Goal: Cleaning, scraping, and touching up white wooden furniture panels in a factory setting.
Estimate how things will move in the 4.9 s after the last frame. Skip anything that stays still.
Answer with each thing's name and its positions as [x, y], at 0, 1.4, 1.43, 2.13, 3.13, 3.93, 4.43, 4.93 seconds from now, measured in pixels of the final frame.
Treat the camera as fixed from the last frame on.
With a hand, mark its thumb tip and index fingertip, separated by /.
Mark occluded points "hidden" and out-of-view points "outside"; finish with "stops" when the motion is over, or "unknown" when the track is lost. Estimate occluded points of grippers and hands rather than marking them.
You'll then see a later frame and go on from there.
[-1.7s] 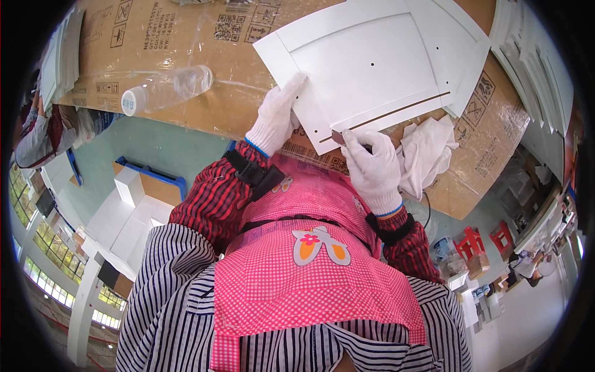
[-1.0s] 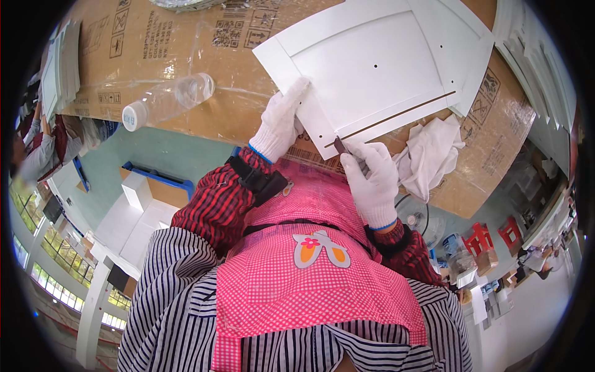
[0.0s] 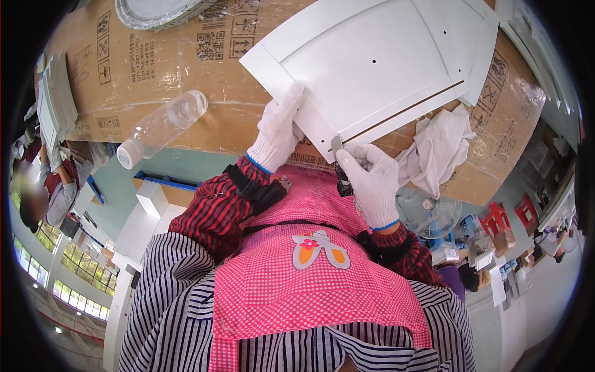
small metal scraper blade: [337, 146] [350, 151] [350, 149] [443, 150] [314, 147] [352, 165] [321, 169] [318, 176]
white cloth rag: [439, 147] [439, 147] [439, 147] [421, 153] [359, 123] [359, 161] [386, 138] [382, 140]
left hand: [296, 88]/[302, 88] [294, 82]/[305, 85] [294, 81]/[306, 86] [292, 77]/[305, 82] [300, 78]/[311, 89] stops
right hand: [342, 153]/[342, 153] [357, 157]/[360, 158] [358, 154]/[360, 155] [431, 135]/[447, 118] [331, 134]/[335, 120] [359, 148]/[364, 132] [348, 143]/[339, 131] [346, 162]/[335, 144]

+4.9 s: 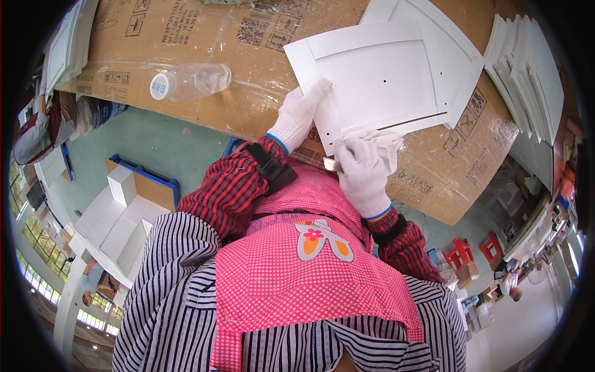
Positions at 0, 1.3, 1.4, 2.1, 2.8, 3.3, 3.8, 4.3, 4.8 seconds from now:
white wooden cabinet door panel: [376, 84] [375, 84] [375, 84] [367, 83] [355, 75] [341, 87] [356, 88] [340, 98] [334, 99]
small metal scraper blade: [331, 165] [324, 150] [321, 142] [335, 157] hidden hidden [472, 138] stops
white cloth rag: [383, 147] [374, 152] [374, 151] [390, 157] [442, 158] [454, 162] stops
small blue touch-up block: hidden hidden hidden outside outside outside [426, 7] [454, 144] [454, 89]
left hand: [327, 84]/[325, 94] [322, 82]/[324, 93] [321, 83]/[324, 94] [312, 77]/[311, 84] [306, 67]/[301, 69] [312, 71]/[304, 82] [312, 71]/[303, 83] [302, 65]/[289, 72] [299, 65]/[285, 72]
right hand: [345, 165]/[339, 146] [320, 160]/[321, 145] [317, 152]/[320, 138] [354, 157]/[356, 148] [478, 146]/[486, 148] outside [438, 9]/[416, 0] [456, 146]/[462, 132] [452, 95]/[460, 87]

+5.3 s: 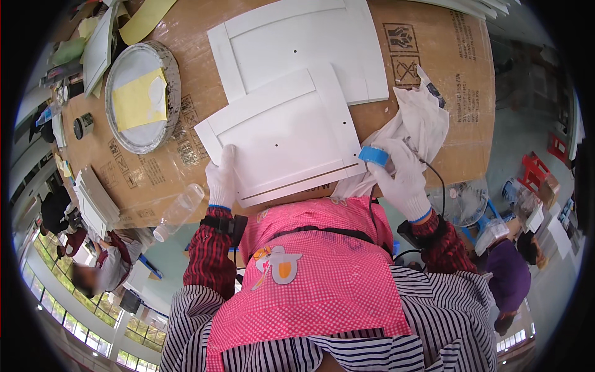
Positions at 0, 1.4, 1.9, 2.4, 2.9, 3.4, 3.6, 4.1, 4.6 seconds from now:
white wooden cabinet door panel: [279, 142] [275, 132] [275, 132] [281, 133] [287, 136] [291, 137] stops
small blue touch-up block: [374, 156] [378, 160] [380, 172] [379, 175] [341, 148] [349, 164] [333, 98] [329, 93] [327, 93]
left hand: [229, 145]/[233, 151] [226, 139]/[229, 143] [226, 139]/[230, 142] [230, 140]/[233, 143] [235, 142]/[239, 146] [241, 141]/[243, 145] stops
right hand: [372, 160]/[376, 141] [376, 172]/[385, 152] [377, 178]/[384, 160] [376, 179]/[382, 162] [348, 150]/[333, 136] [355, 159]/[339, 143] [346, 114]/[327, 94] [341, 108]/[325, 88] [336, 104]/[321, 82]

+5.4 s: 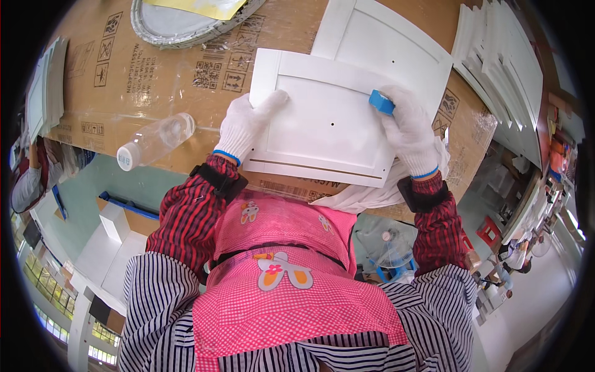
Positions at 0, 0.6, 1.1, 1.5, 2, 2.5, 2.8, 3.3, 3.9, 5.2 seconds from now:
white wooden cabinet door panel: [329, 122] [330, 121] [333, 120] [331, 118] [333, 119] [354, 113] [411, 190] [367, 154] [366, 170] [372, 175]
small blue touch-up block: [381, 102] [349, 89] [378, 101] [293, 81] [305, 146] [430, 176] [471, 201] [440, 191] [425, 218] [420, 178]
left hand: [285, 95]/[265, 105] [290, 96]/[273, 105] [265, 85]/[264, 107] [264, 82]/[268, 108] [263, 80]/[266, 107] [302, 97]/[292, 89] [363, 208]/[397, 201] [305, 154]/[287, 115] [325, 169]/[322, 151] [353, 161]/[340, 137]
right hand: [384, 111]/[382, 89] [350, 98]/[347, 79] [372, 108]/[381, 88] [285, 89]/[298, 75] [297, 154]/[307, 138] [430, 179]/[427, 166] [473, 205]/[472, 193] [445, 198]/[441, 187] [435, 218]/[420, 203] [411, 183]/[424, 176]

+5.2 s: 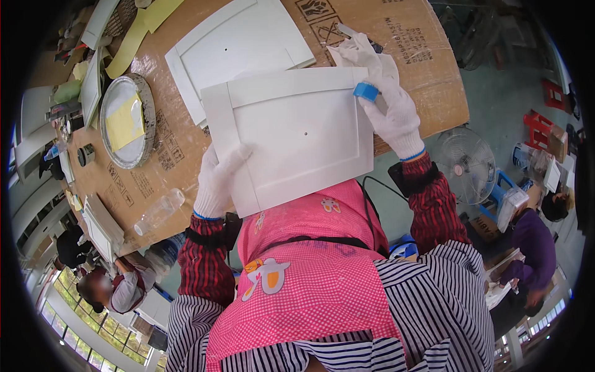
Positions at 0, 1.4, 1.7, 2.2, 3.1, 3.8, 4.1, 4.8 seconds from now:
small blue touch-up block: [366, 92] [366, 96] [367, 158] [375, 144] [380, 106] [376, 106] [391, 108] [365, 89]
left hand: [245, 147]/[244, 134] [248, 144]/[245, 132] [246, 145]/[243, 131] [247, 145]/[241, 130] [238, 143]/[232, 128] [238, 146]/[238, 129] [251, 143]/[250, 133] [249, 145]/[243, 139]
right hand: [364, 104]/[367, 86] [365, 111]/[368, 93] [367, 164]/[368, 145] [373, 153]/[375, 134] [374, 115]/[377, 99] [372, 117]/[376, 97] [388, 115]/[393, 97] [366, 97]/[367, 77]

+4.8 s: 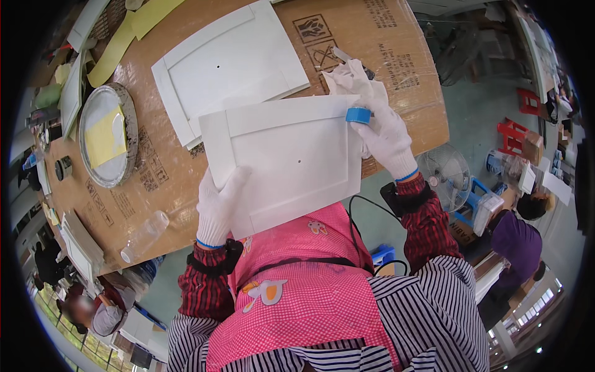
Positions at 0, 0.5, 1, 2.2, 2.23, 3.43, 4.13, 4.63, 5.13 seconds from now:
small blue touch-up block: [358, 115] [358, 119] [358, 118] [356, 91] [356, 88] [358, 114] [359, 177] [253, 223] [269, 204]
left hand: [243, 169]/[234, 161] [247, 169]/[235, 161] [248, 170]/[235, 162] [249, 169]/[233, 156] [249, 169]/[233, 155] [242, 160]/[229, 152] [201, 159]/[226, 151] [240, 183]/[237, 162] [239, 181]/[234, 159]
right hand: [358, 124]/[360, 104] [358, 124]/[358, 106] [357, 128]/[359, 108] [357, 99]/[352, 77] [357, 97]/[352, 75] [352, 124]/[360, 109] [358, 180]/[350, 168] [253, 208]/[245, 200] [286, 185]/[270, 175]

